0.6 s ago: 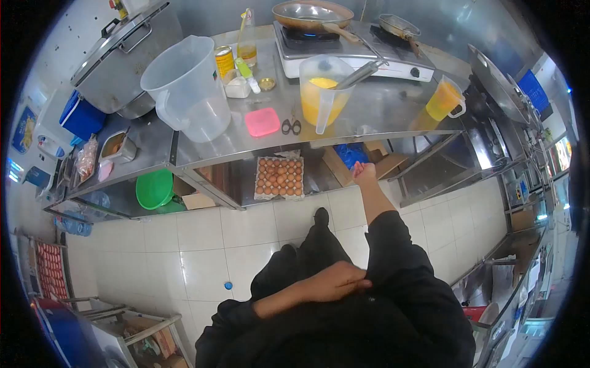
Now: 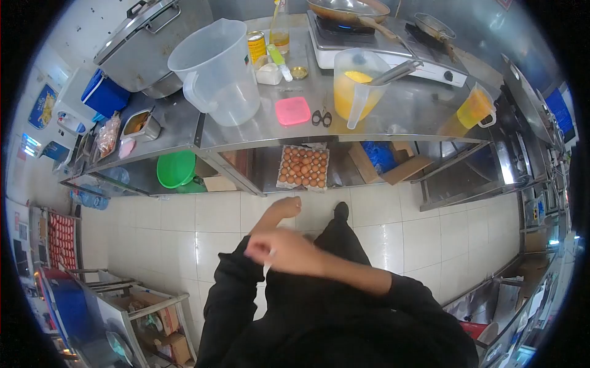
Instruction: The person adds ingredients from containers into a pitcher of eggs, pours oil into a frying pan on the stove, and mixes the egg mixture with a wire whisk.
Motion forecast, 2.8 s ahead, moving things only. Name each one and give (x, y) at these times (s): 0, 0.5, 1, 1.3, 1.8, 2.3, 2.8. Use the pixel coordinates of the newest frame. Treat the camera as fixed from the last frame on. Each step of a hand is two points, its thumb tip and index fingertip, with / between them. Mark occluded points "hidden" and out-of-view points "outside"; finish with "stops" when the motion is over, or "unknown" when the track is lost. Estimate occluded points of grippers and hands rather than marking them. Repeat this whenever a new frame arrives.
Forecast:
metal wire whisk: (392, 74) (392, 74) (392, 74) (392, 74) (392, 74) (392, 74) (376, 61)
left hand: (298, 210)/(298, 206) (238, 199)/(243, 200) (220, 218)/(222, 211) (215, 214)/(218, 209) (291, 238)/(290, 233) (305, 193)/(308, 188) (372, 100)/(343, 81)
right hand: (254, 252)/(256, 248) (233, 287)/(242, 290) (248, 278)/(256, 276) (261, 318)/(268, 307) (243, 296)/(245, 286) (360, 156)/(362, 150) (359, 59)/(367, 64)

